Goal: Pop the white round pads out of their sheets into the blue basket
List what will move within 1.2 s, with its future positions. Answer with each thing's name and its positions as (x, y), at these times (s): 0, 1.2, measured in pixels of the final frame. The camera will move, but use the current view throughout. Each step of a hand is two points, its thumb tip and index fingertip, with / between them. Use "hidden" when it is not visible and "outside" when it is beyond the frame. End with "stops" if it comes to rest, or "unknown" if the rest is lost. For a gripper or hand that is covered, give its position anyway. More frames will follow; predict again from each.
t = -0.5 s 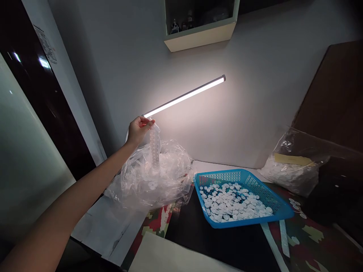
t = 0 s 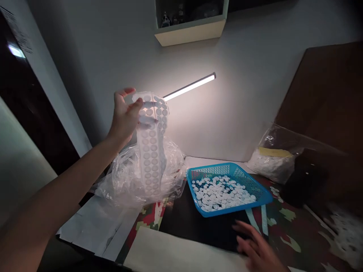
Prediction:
sheet of white round pads: (151, 147) (218, 211)
left hand: (144, 100)/(135, 92) (200, 178)/(199, 158)
right hand: (242, 233)/(237, 223) (239, 183)/(237, 176)

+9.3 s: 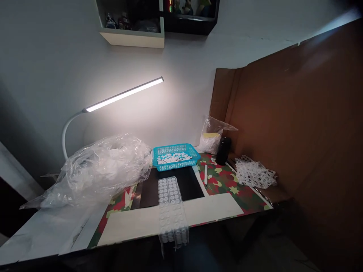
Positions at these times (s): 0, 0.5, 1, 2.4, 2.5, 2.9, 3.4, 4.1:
slim white craft knife: (206, 175) (206, 175) (206, 175) (189, 185) (189, 186) (188, 188) (184, 185) (190, 180)

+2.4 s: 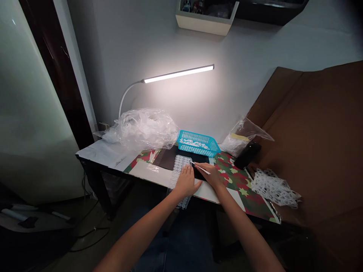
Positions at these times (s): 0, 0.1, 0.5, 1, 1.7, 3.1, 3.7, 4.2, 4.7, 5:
slim white craft knife: (201, 168) (201, 168) (199, 170) (196, 166) (202, 165) (202, 164) (199, 164) (197, 163) (203, 158) (202, 161)
left hand: (202, 181)/(192, 167) (202, 181)/(193, 167) (201, 181)/(192, 167) (202, 181)/(194, 168) (193, 171)/(192, 163) stops
right hand: (197, 167)/(193, 164) (197, 167)/(193, 164) (197, 169)/(191, 165) (193, 165)/(189, 162) (191, 162)/(192, 162) (192, 161)/(191, 161) (191, 162)/(189, 162) (190, 160)/(189, 160) (194, 156)/(193, 157) (192, 158)/(192, 159)

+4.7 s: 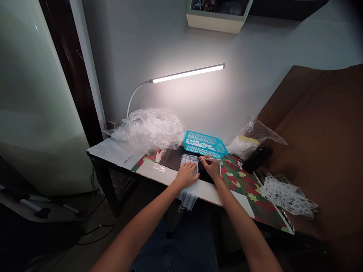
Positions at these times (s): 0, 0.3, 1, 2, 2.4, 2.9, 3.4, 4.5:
slim white craft knife: (210, 159) (209, 162) (205, 160) (204, 167) (203, 168) (205, 166) (210, 149) (208, 169)
small white round pad: hidden hidden hidden hidden (195, 161) (194, 159) (205, 142) hidden
left hand: (199, 174)/(197, 165) (199, 174)/(197, 165) (199, 174)/(198, 166) (193, 160)/(191, 159) (189, 158)/(187, 157) (193, 161)/(192, 160) (195, 164)/(193, 163) (200, 178)/(197, 167)
right hand: (200, 157)/(200, 158) (199, 159)/(198, 160) (197, 156)/(196, 155) (194, 163)/(197, 163) (195, 160)/(195, 161) (196, 160)/(198, 160) (203, 143)/(204, 144) (200, 165)/(197, 164)

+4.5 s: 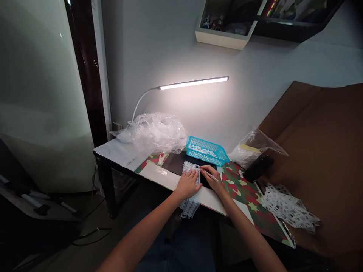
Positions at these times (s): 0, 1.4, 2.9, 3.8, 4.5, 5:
slim white craft knife: (210, 175) (206, 168) (203, 171) (202, 169) (195, 169) (202, 168)
left hand: (202, 183)/(199, 173) (201, 183)/(196, 172) (201, 184)/(192, 169) stops
right hand: (202, 170)/(199, 169) (200, 167)/(196, 166) (194, 167)/(193, 169) (192, 165)/(194, 167) (188, 166)/(189, 168) (192, 164)/(193, 165)

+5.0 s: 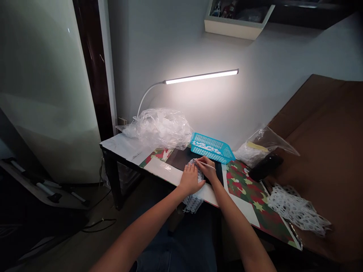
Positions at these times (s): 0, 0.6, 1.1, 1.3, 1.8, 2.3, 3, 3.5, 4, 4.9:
slim white craft knife: (206, 165) (211, 164) (208, 167) (206, 168) (202, 165) (211, 165) (209, 167) (202, 168) (215, 167) (208, 177)
right hand: (196, 160)/(197, 162) (201, 159)/(200, 161) (196, 164)/(197, 165) (194, 165)/(195, 167) (194, 161)/(195, 164) (199, 163)/(202, 165) (198, 165)/(200, 168) (196, 164)/(197, 168) (205, 164)/(206, 166) (200, 172)/(199, 174)

